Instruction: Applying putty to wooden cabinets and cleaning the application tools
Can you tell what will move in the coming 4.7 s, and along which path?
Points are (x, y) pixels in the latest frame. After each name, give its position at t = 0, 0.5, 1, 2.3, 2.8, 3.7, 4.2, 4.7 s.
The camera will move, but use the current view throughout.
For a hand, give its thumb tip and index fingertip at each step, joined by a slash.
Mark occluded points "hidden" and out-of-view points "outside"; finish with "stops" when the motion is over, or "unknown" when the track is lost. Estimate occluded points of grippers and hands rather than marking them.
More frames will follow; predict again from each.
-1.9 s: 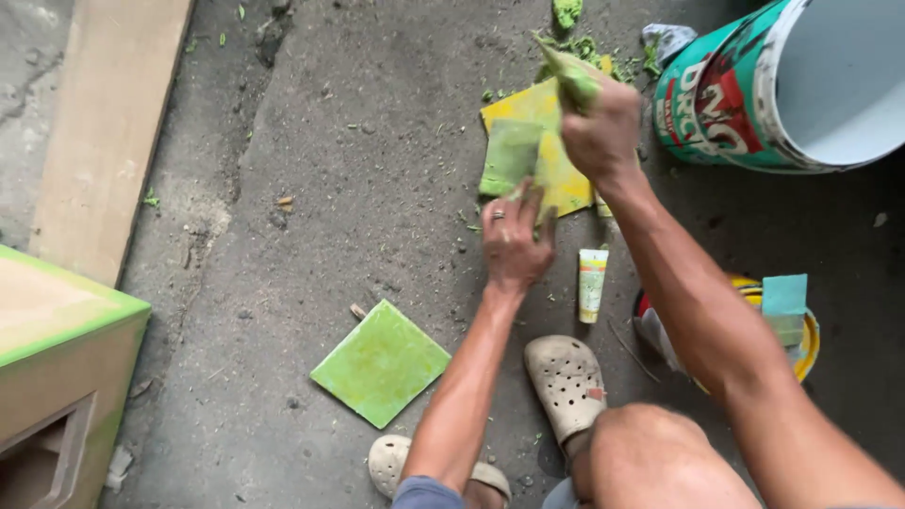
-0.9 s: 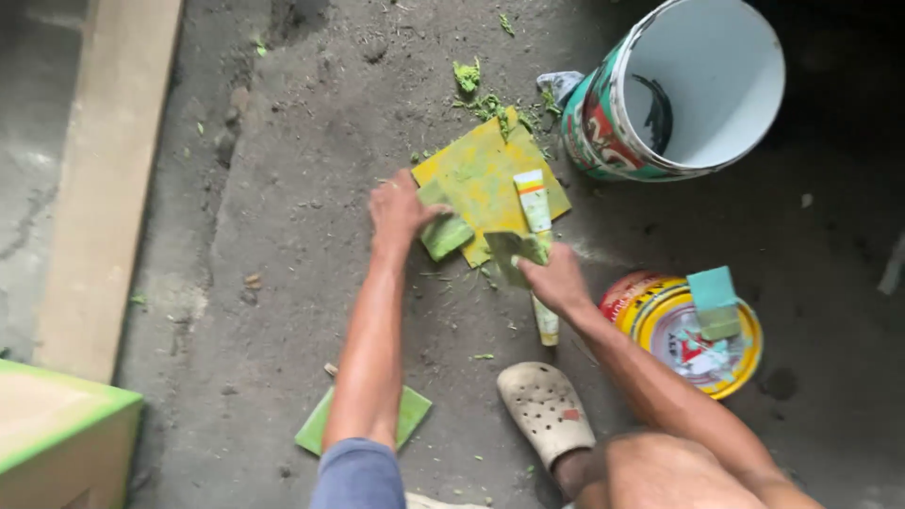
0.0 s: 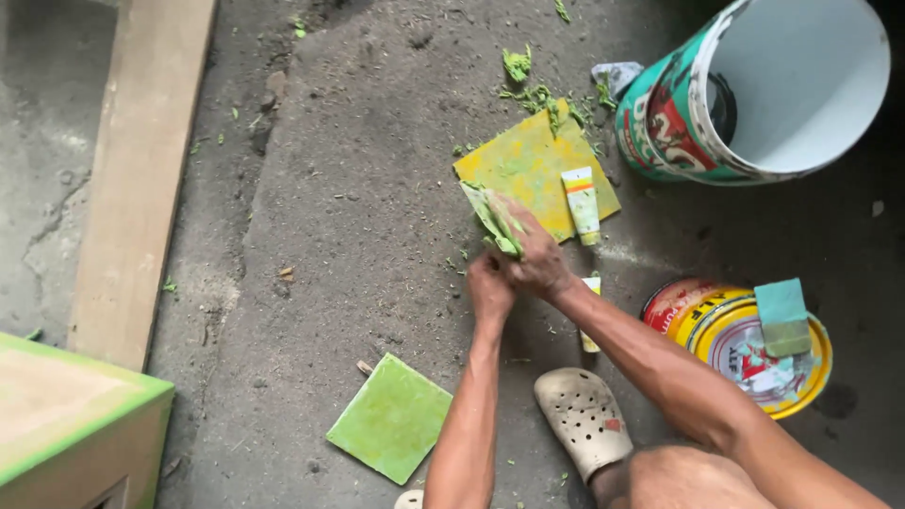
large putty-covered scraper: (491, 218) (501, 232) (513, 231) (580, 205) (504, 238) (539, 130) (509, 192) (424, 262)
small putty-covered scraper: (495, 233) (507, 216) (505, 216) (487, 223) (472, 208) (349, 278) (389, 418) (378, 462)
left hand: (511, 256)/(512, 260) (512, 261)/(515, 267) (513, 253)/(518, 262) (474, 229)/(481, 227) (471, 229)/(473, 230) (345, 311)/(336, 300) (359, 425)/(358, 425) (429, 301)/(422, 294)
right hand: (488, 235)/(490, 204) (508, 249)/(510, 235) (510, 242)/(522, 222) (561, 214)/(564, 204) (529, 238)/(526, 235) (540, 160)/(552, 160) (528, 189)/(505, 188) unknown

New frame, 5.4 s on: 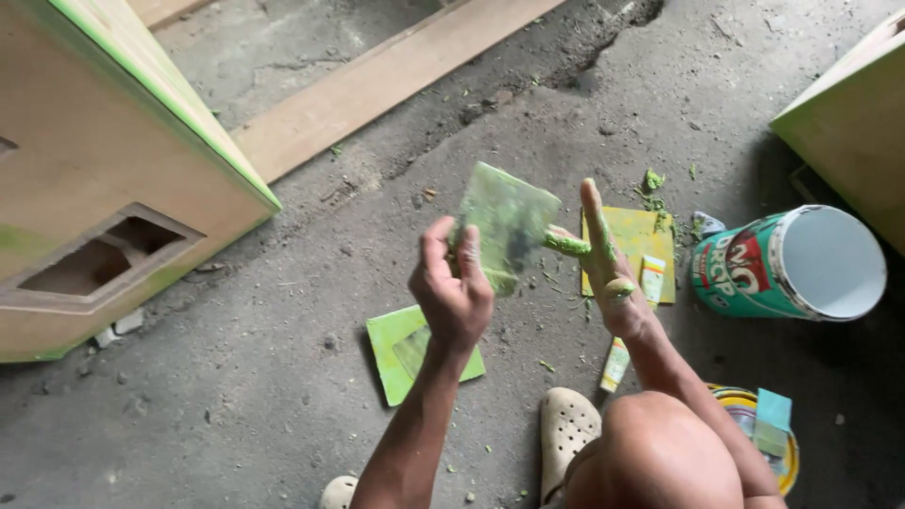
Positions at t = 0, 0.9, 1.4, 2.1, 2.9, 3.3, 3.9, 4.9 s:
large putty-covered scraper: (505, 223) (506, 241) (511, 237) (546, 267) (555, 284) (547, 285) (456, 240) (484, 242)
left hand: (477, 233)/(463, 226) (470, 255)/(458, 244) (469, 243)/(454, 234) (493, 275)/(474, 254) (507, 285)/(504, 276) (485, 275)/(488, 269) (412, 239)/(409, 234) (458, 248)/(448, 245)
right hand: (639, 298)/(586, 189) (705, 276)/(599, 204) (632, 362)/(578, 239) (654, 418)/(546, 360) (641, 438)/(551, 372) (651, 426)/(574, 361) (559, 268)/(509, 261) (531, 269)/(543, 273)

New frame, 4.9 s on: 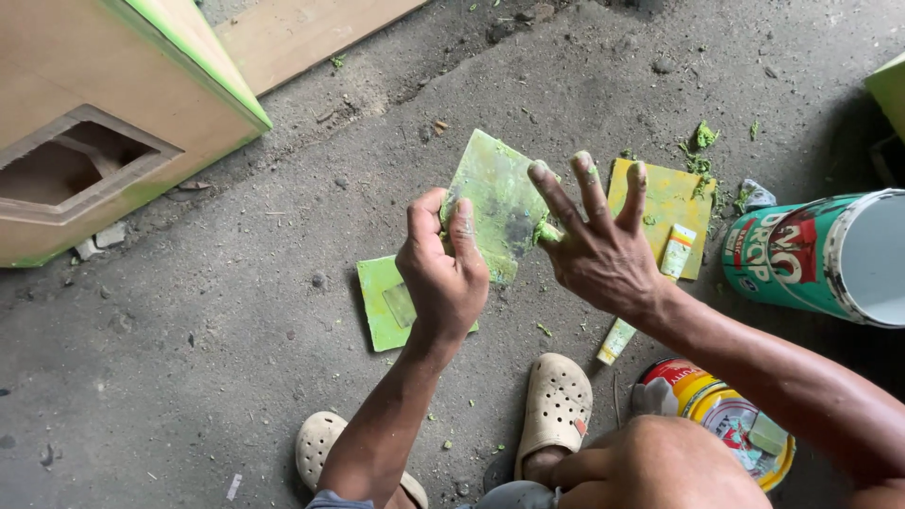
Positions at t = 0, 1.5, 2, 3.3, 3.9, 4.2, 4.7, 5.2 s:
large putty-covered scraper: (498, 201) (410, 166) (514, 191) (508, 194) (445, 185) (477, 193) (431, 187) (468, 205)
left hand: (464, 206)/(454, 199) (372, 171)/(379, 175) (460, 197)/(458, 196) (459, 214)/(453, 197) (397, 206)/(388, 198) (432, 204)/(422, 197) (392, 202)/(377, 191) (425, 201)/(423, 195)
right hand: (548, 231)/(561, 239) (566, 293)/(526, 211) (676, 257)/(580, 137) (660, 242)/(511, 200) (534, 209)/(581, 147) (518, 222)/(569, 157) (512, 231)/(527, 185) (549, 233)/(494, 236)

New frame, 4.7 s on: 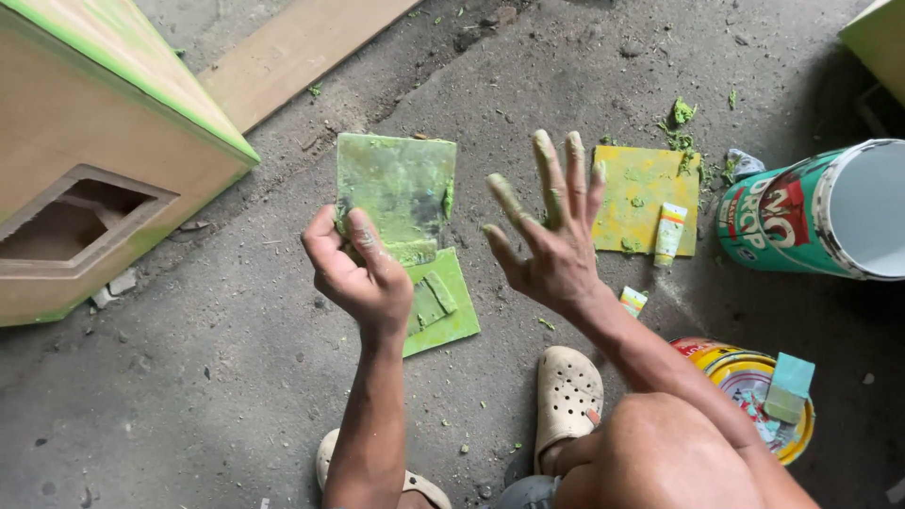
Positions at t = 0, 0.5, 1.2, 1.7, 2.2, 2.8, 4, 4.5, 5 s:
large putty-covered scraper: (394, 195) (433, 208) (447, 228) (463, 230) (513, 222) (607, 194) (616, 173) (580, 170) (598, 197)
left hand: (358, 214)/(344, 206) (390, 209)/(390, 204) (411, 217)/(408, 219) (418, 224)/(419, 221) (507, 235)/(490, 217) (594, 207)/(570, 194) (616, 196)/(616, 191) (557, 187)/(552, 187) (572, 210)/(563, 208)
right hand: (485, 228)/(489, 182) (527, 226)/(469, 235) (546, 248)/(494, 268) (534, 272)/(486, 283) (629, 278)/(653, 255) (641, 306)/(666, 284) (614, 280)/(622, 265) (630, 263)/(634, 250) (666, 187)/(680, 168)

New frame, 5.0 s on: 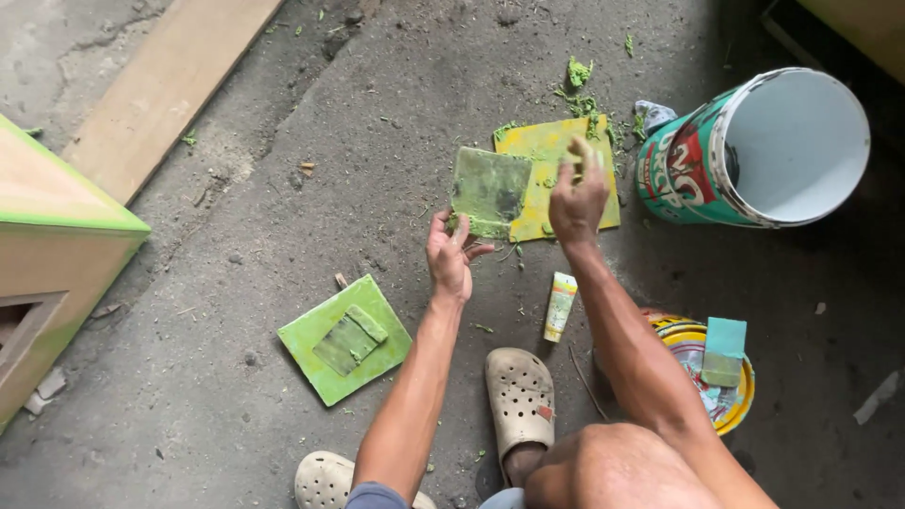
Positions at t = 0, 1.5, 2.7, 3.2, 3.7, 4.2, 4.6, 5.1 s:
large putty-covered scraper: (489, 191) (505, 160) (541, 182) (601, 161) (589, 113) (573, 99) (546, 127) (560, 183)
left hand: (464, 212)/(458, 209) (530, 247)/(517, 213) (529, 172)/(482, 136) (539, 211)/(489, 195) (550, 217)/(493, 195) (520, 191)/(481, 174) (527, 181)/(507, 160) (529, 195)/(500, 160)
right hand: (554, 166)/(563, 143) (503, 139)/(497, 127) (551, 193)/(557, 184) (615, 165)/(621, 168) (582, 128)/(584, 102) (580, 127)/(572, 96) (568, 154)/(539, 117) (577, 198)/(565, 178)

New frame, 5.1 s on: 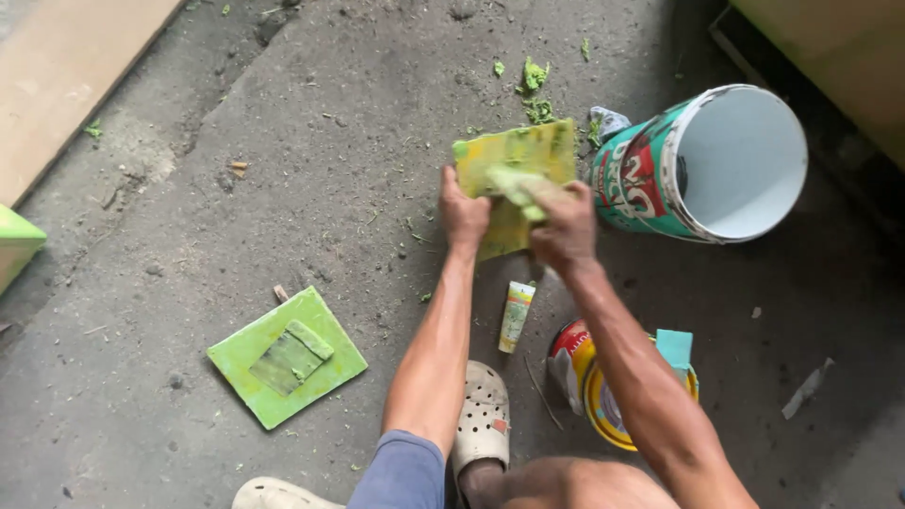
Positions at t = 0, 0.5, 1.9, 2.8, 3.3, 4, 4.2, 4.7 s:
large putty-covered scraper: (518, 189) (564, 146) (591, 192) outside outside outside outside outside
yellow square mixing board: (516, 187) (521, 199) (492, 198) hidden hidden hidden hidden (407, 401)
left hand: (487, 201)/(456, 162) (517, 210)/(492, 186) (492, 177)/(413, 156) outside outside outside outside outside
right hand: (535, 205)/(522, 185) (561, 144)/(575, 142) (609, 204)/(614, 182) outside unknown

